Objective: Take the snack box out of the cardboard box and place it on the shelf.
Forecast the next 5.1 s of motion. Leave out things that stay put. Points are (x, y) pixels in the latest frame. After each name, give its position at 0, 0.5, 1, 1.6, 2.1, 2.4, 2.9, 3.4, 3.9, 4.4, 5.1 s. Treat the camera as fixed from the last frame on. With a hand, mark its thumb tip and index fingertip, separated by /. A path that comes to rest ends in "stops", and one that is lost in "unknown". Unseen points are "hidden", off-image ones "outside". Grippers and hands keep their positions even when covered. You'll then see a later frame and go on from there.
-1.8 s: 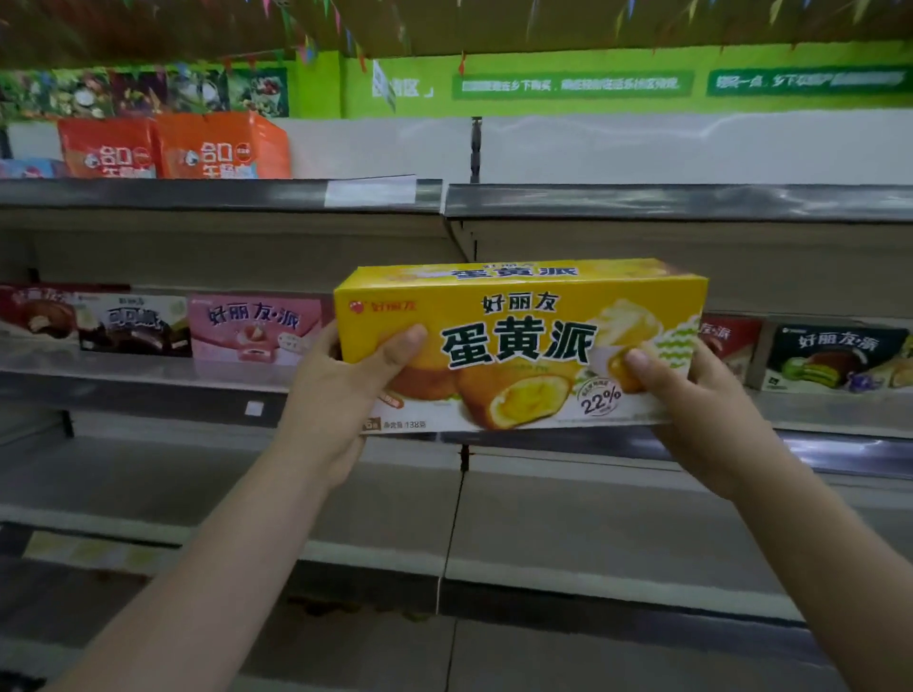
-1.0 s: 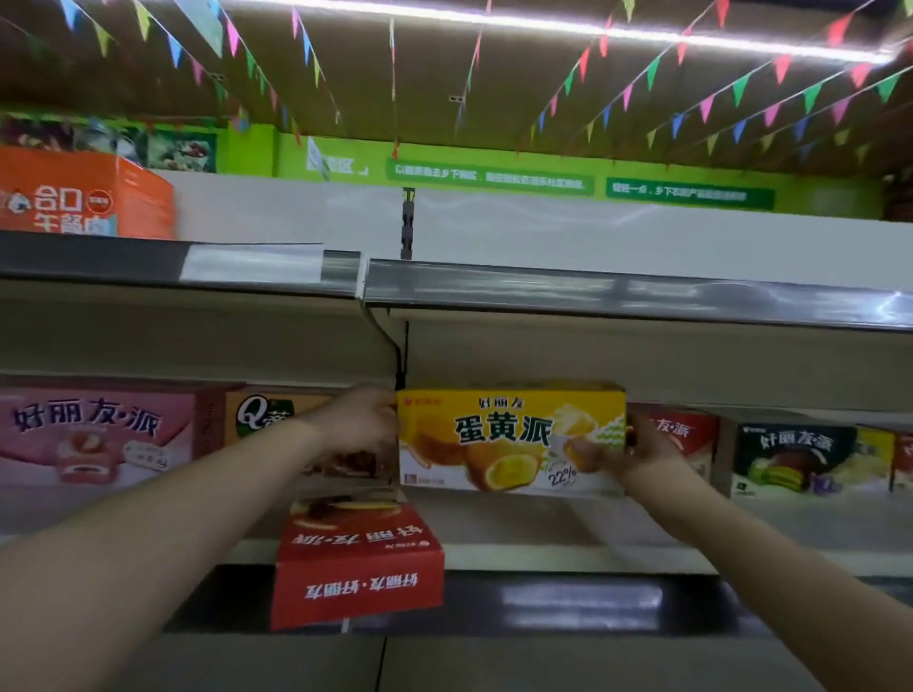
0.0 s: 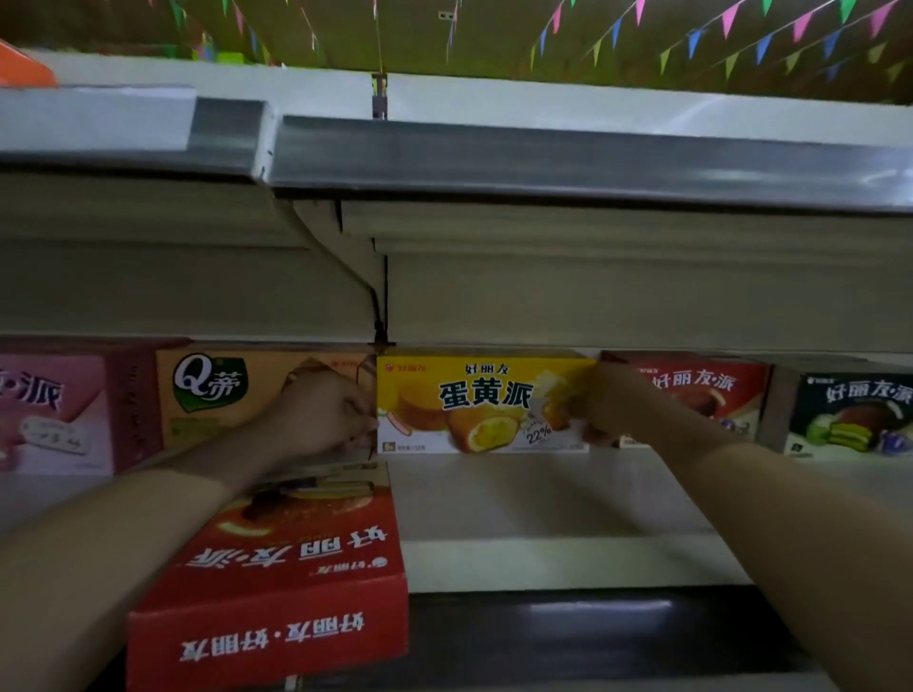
small red choco pie box: (278, 571) (278, 571) (278, 571) (313, 500) outside hidden hidden hidden hidden hidden outside
left hand: (377, 421)/(371, 431) (384, 417)/(376, 429) (328, 425)/(310, 435) (265, 622)/(207, 400) unknown
right hand: (562, 408)/(571, 412) (559, 412)/(570, 421) (442, 426)/(484, 494) (374, 522)/(376, 496) outside unknown

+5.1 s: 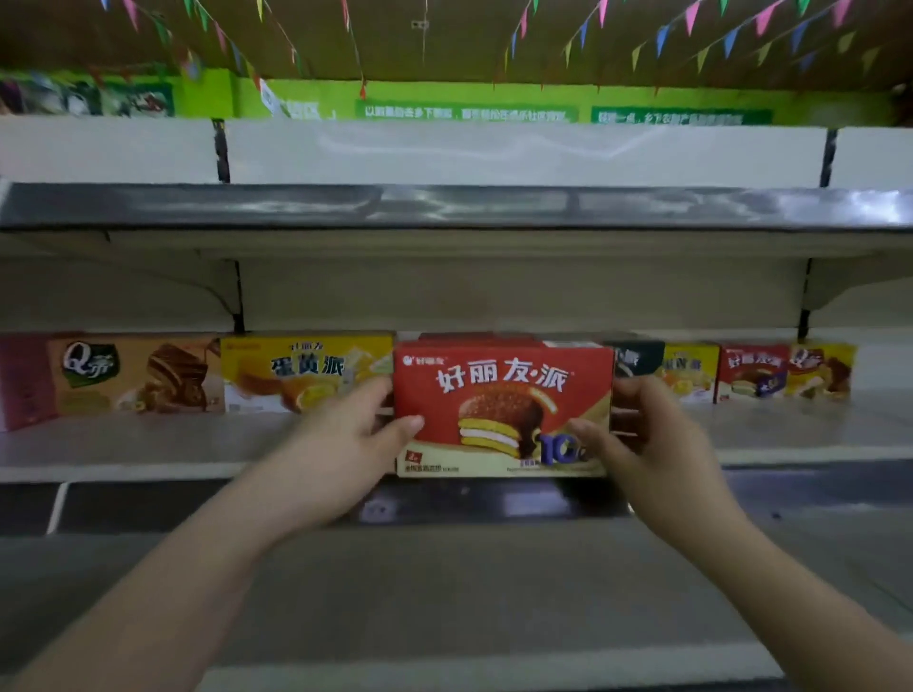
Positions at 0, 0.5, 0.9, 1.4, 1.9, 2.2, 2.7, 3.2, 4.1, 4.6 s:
small red choco pie box: (502, 408) (484, 402) (480, 388) (482, 385) (481, 381) (476, 377) (476, 377) (476, 377) (476, 377) hidden
left hand: (427, 409)/(430, 395) (426, 411)/(424, 371) (429, 397)/(419, 365) (432, 391)/(418, 383) (423, 395)/(404, 386) (406, 401)/(393, 393) outside unknown
right hand: (565, 423)/(593, 399) (526, 402)/(546, 382) (522, 379)/(540, 358) (527, 371)/(539, 377) (533, 393)/(546, 395) (538, 394)/(541, 399) (410, 637)/(433, 655) outside outside outside

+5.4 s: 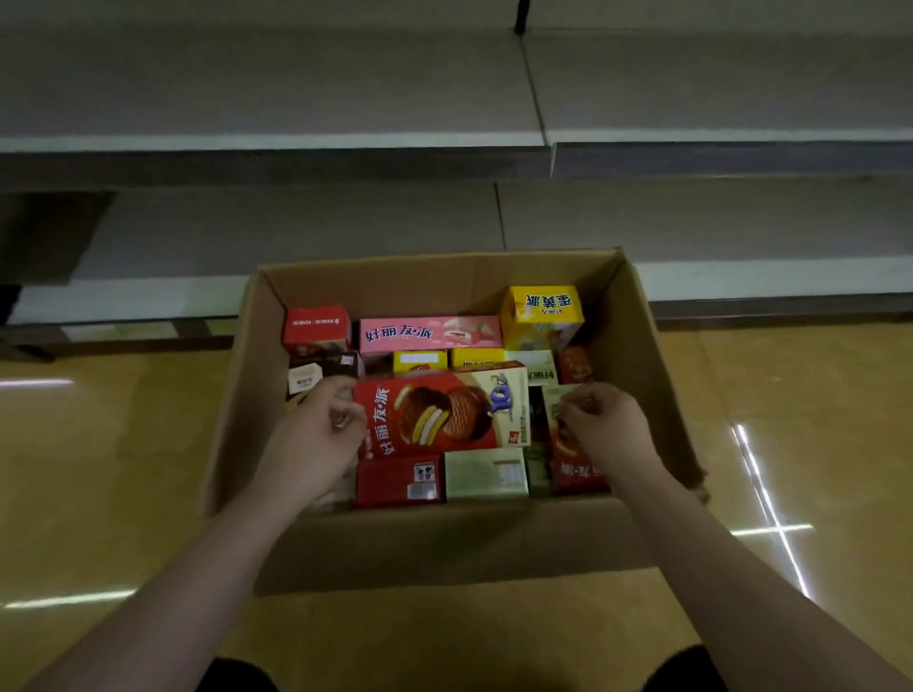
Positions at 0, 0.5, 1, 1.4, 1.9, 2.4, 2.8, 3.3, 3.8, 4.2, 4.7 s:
small green matcha pie box: (486, 474) (486, 474) (486, 474) (472, 475) (475, 463) (472, 422) (406, 391) (388, 423) (376, 425) (374, 425) (357, 364)
large red choco pie box: (442, 412) (442, 412) (442, 412) (442, 412) (442, 412) (442, 412) (442, 412) (453, 414) (444, 420) (466, 420) (496, 396)
left hand: (365, 408)/(359, 378) (394, 422)/(396, 405) (413, 419)/(416, 401) (412, 423)/(414, 405) (413, 430)/(415, 410) (446, 431)/(416, 369) (409, 409)/(388, 373) (399, 436)/(360, 394) (379, 438)/(352, 401) (388, 436)/(355, 395) (350, 383)/(344, 335)
right hand: (561, 400)/(560, 396) (501, 443)/(497, 423) (480, 481)/(438, 445) (478, 483)/(438, 437) (484, 484)/(457, 434) (501, 405)/(511, 368) (480, 356)/(485, 364) (475, 394)/(495, 396) (437, 414)/(446, 354) (470, 420)/(487, 376) (502, 390)/(540, 366)

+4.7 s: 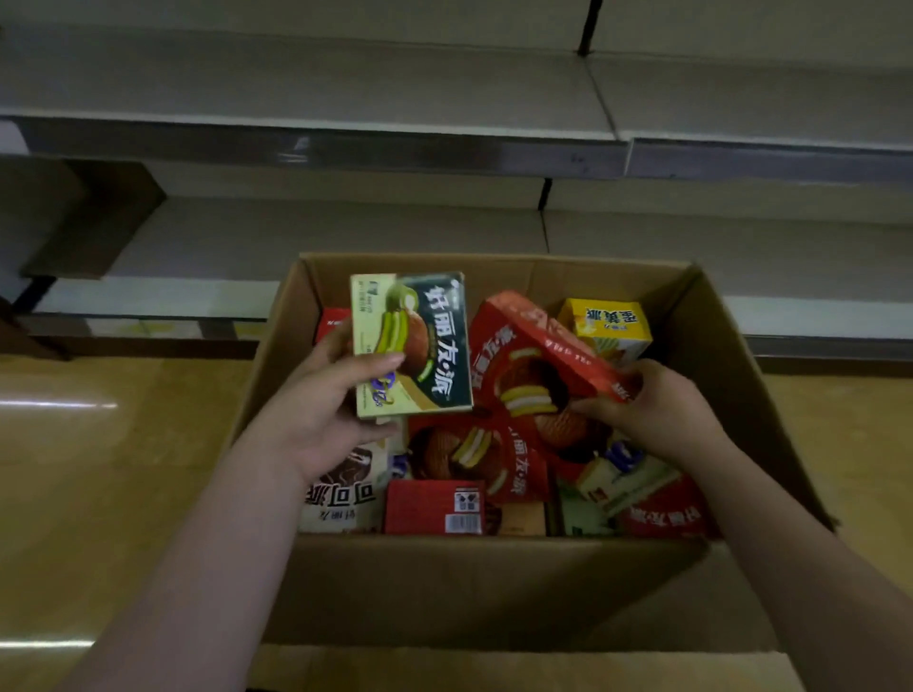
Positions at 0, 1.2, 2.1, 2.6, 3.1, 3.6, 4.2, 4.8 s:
small green matcha pie box: (411, 344) (472, 306) hidden hidden hidden hidden hidden hidden
large red choco pie box: (568, 404) outside hidden hidden hidden hidden hidden hidden
left hand: (401, 367)/(394, 318) (479, 276)/(451, 236) unknown
right hand: (569, 402)/(612, 378) (783, 263)/(741, 288) unknown

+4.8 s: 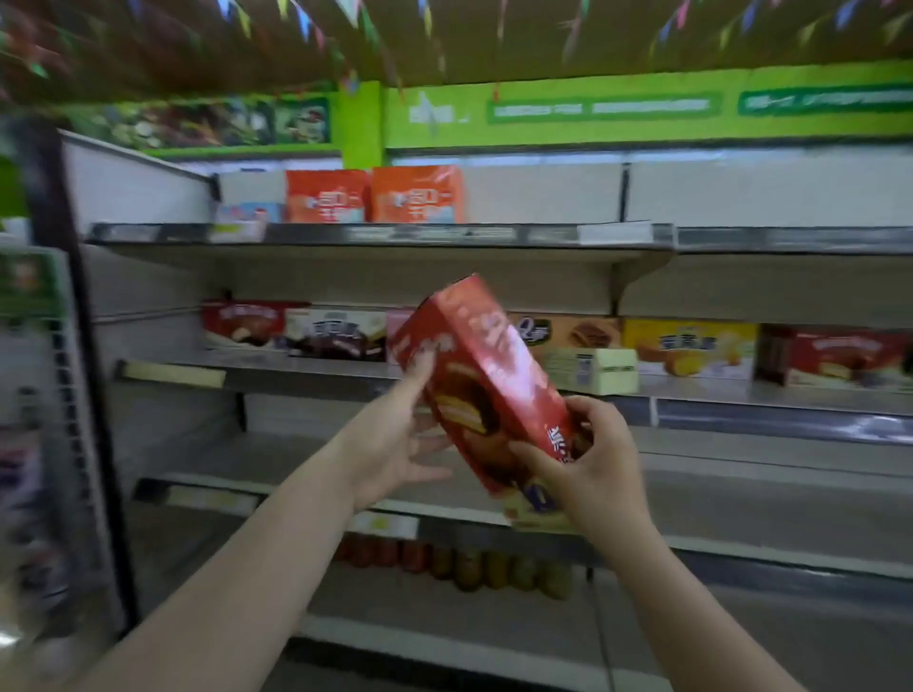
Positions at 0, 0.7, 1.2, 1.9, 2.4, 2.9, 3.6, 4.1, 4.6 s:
large red choco pie box: (489, 404) (252, 459) (209, 455) (155, 508) (37, 469) (147, 398) (235, 332) (213, 333) (223, 330)
left hand: (437, 356)/(470, 391) (70, 513)/(131, 478) (27, 646)/(92, 555) outside/(7, 416) outside (37, 362)/(60, 358) (193, 322)/(185, 306) (221, 333)/(196, 314) (229, 353)/(213, 320)
right hand: (511, 444)/(551, 402) (345, 516)/(401, 432) (262, 435)/(296, 409) (124, 444)/(129, 389) (166, 445)/(229, 361) (222, 399)/(254, 374) (256, 328)/(290, 319) (249, 340)/(266, 336) (271, 333)/(277, 334)

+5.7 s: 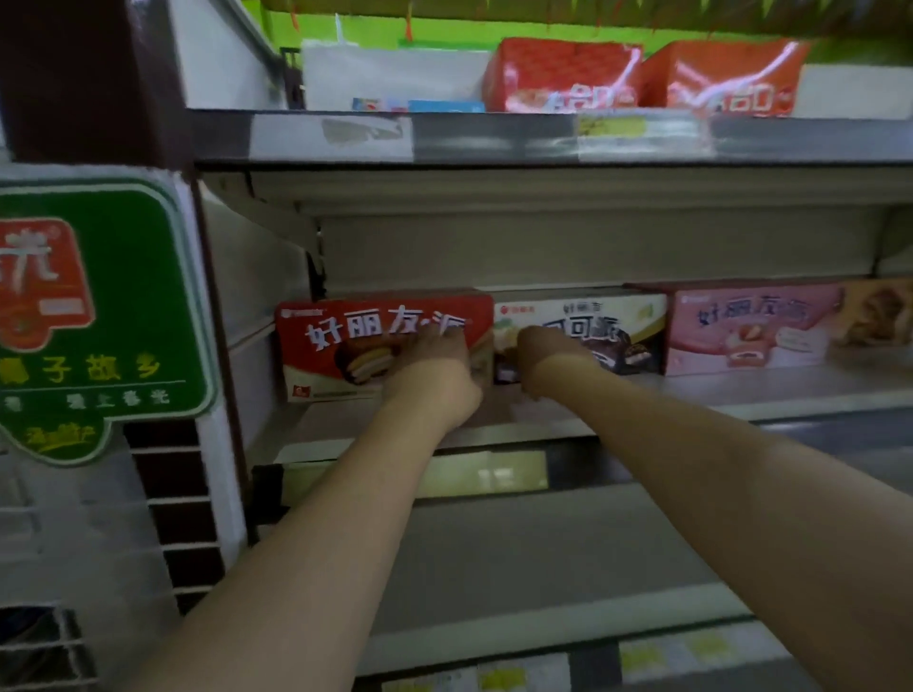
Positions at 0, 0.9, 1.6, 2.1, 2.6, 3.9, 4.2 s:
left hand: (470, 374)/(452, 337) outside outside outside outside outside outside
right hand: (529, 377)/(522, 362) outside outside outside outside outside outside

